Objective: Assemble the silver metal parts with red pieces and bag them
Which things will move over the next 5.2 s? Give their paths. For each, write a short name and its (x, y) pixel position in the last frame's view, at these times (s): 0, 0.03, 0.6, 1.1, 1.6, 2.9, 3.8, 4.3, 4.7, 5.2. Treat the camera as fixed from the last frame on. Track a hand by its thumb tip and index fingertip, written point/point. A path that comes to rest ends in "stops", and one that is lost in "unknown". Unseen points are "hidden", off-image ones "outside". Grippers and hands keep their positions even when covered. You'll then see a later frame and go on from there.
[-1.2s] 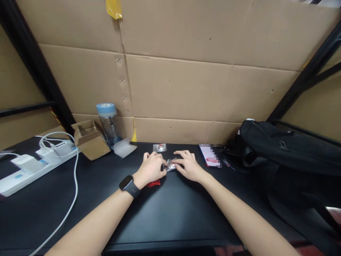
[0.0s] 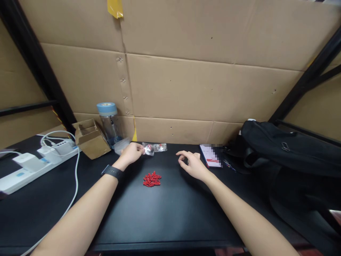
silver metal disc: hidden hidden hidden hidden hidden (186, 163) (174, 159) (172, 160) (172, 159) (180, 173)
red plastic peg: hidden hidden hidden hidden hidden hidden (171, 159) (171, 161) (173, 160) (180, 169)
right hand: (181, 162)/(177, 156) (181, 162)/(177, 156) (184, 160)/(180, 158) (187, 162)/(183, 158) (190, 163)/(185, 157) (189, 166)/(185, 158) (173, 170)/(175, 154) (170, 171)/(174, 156) (175, 163)/(174, 164) (181, 168)/(181, 171)

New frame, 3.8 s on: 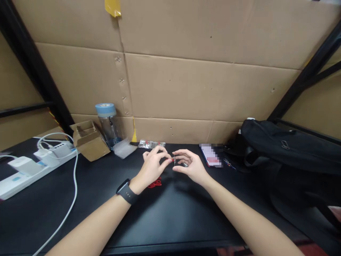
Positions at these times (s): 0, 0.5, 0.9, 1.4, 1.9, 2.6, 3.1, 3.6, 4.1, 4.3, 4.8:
silver metal disc: (175, 160) (173, 161) (173, 160) (181, 173) (178, 179) stops
silver metal disc: hidden hidden hidden hidden hidden (186, 163) (178, 157) (174, 161) (175, 160) stops
red plastic peg: (172, 160) (172, 162) (174, 161) (181, 170) (179, 175) stops
red plastic peg: hidden hidden hidden hidden (157, 169) (163, 157) (171, 159) (172, 160) (173, 161) stops
left hand: (171, 160)/(171, 161) (170, 161)/(171, 162) (170, 161)/(171, 161) (158, 161)/(159, 163) (155, 167)/(155, 169) (161, 158)/(163, 158) (171, 159)/(171, 161) stops
right hand: (174, 171)/(176, 154) (172, 172)/(175, 157) (176, 164)/(175, 165) (182, 169)/(182, 172) (181, 176)/(180, 176) (189, 168)/(184, 159) (180, 166)/(178, 152) (173, 171)/(176, 155) (173, 171)/(179, 159) (173, 172)/(179, 162) (178, 162)/(177, 162)

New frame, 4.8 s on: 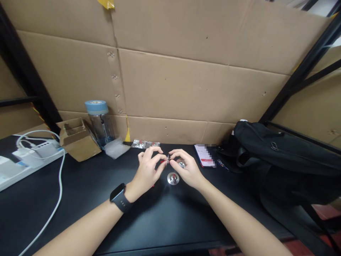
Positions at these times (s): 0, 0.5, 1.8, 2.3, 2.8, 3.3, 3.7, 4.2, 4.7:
silver metal disc: (173, 178) (173, 178) (173, 178) (173, 178) (173, 178) (173, 180) (174, 180) (177, 173) (176, 152)
silver metal disc: (168, 159) (171, 166) (168, 166) (168, 166) (168, 166) (169, 167) (168, 166) (165, 160) (165, 155)
red plastic peg: (175, 176) (175, 176) (175, 176) (175, 176) (175, 176) (175, 177) (176, 176) (180, 169) (180, 152)
red plastic peg: (169, 160) (173, 164) (169, 164) (169, 164) (169, 164) (169, 165) (167, 162) (165, 158) (163, 154)
small clear zip bag: hidden hidden hidden (122, 149) (144, 142) (160, 153) (160, 153) hidden hidden
left hand: (164, 161)/(166, 160) (156, 154)/(158, 154) (144, 160)/(145, 157) (116, 147)/(116, 151) (142, 148)/(142, 150) (166, 167)/(172, 166) (168, 166)/(169, 166) (162, 159)/(165, 159) (163, 154)/(163, 156)
right hand: (172, 162)/(170, 162) (174, 163)/(173, 165) (182, 163)/(179, 162) (181, 163)/(180, 162) (179, 163)/(176, 160) (175, 181)/(173, 183) (178, 176)/(175, 179) (182, 169)/(181, 171) (180, 152)/(179, 154)

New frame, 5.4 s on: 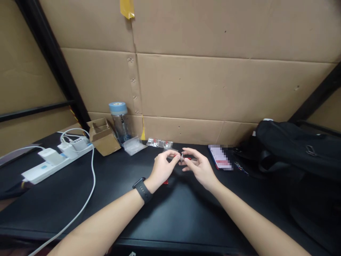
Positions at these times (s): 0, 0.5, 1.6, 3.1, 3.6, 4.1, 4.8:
silver metal disc: (183, 157) (186, 155) (194, 150) (182, 170) (181, 167) hidden hidden
silver metal disc: (181, 157) (184, 155) (192, 150) (180, 170) (179, 168) hidden hidden
red plastic peg: (186, 159) (189, 157) (198, 151) hidden hidden hidden hidden
small clear zip bag: hidden hidden (175, 157) (178, 162) (178, 166) (179, 171) (181, 163)
left hand: (180, 155)/(181, 157) (177, 156)/(176, 156) (165, 163)/(178, 162) (172, 182)/(185, 183) (170, 179)/(182, 183) (169, 177)/(178, 185) (175, 168)/(173, 168)
right hand: (185, 159)/(184, 150) (183, 163)/(185, 149) (193, 158)/(194, 148) (184, 173)/(188, 168) (183, 169)/(185, 166) (183, 164)/(184, 162) (188, 166)/(189, 167)

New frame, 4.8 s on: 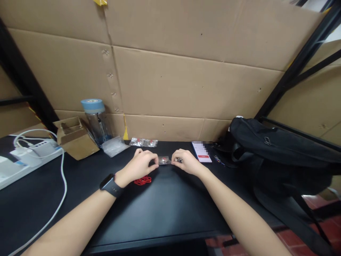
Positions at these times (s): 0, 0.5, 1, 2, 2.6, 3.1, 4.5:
small clear zip bag: (164, 161) (164, 158) (165, 153) (164, 162) (158, 158) (161, 144) (163, 143)
left hand: (159, 165)/(157, 166) (158, 162)/(156, 154) (157, 154)/(156, 145) (158, 162)/(159, 163) (150, 154)/(151, 153) (152, 167)/(150, 168) (159, 165)/(158, 165)
right hand: (172, 163)/(172, 164) (173, 161)/(174, 151) (174, 155)/(179, 150) (169, 163)/(166, 162) (166, 162)/(162, 163) (168, 145)/(162, 146) (179, 163)/(177, 157)

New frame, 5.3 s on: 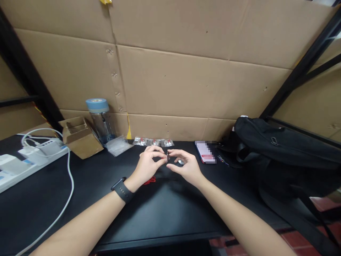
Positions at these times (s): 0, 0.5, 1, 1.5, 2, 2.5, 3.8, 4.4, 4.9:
silver metal disc: (168, 156) (168, 158) (169, 159) (170, 162) (174, 167) (179, 171) (179, 177) stops
red plastic peg: (166, 158) (167, 158) (170, 161) (171, 161) (176, 166) (181, 169) (181, 175) (181, 175) hidden
red plastic peg: hidden hidden hidden hidden hidden (150, 172) (167, 159) stops
left hand: (167, 158)/(167, 160) (166, 158)/(166, 162) (168, 158)/(167, 160) (168, 161)/(168, 162) (155, 160)/(160, 160) (149, 172)/(150, 171) (168, 159)/(167, 161) stops
right hand: (168, 166)/(170, 156) (168, 167)/(171, 158) (172, 163)/(169, 159) (172, 162)/(170, 163) (178, 166)/(178, 167) (185, 168)/(184, 169) (177, 161)/(173, 152) (170, 164)/(169, 151) (168, 165)/(169, 152)

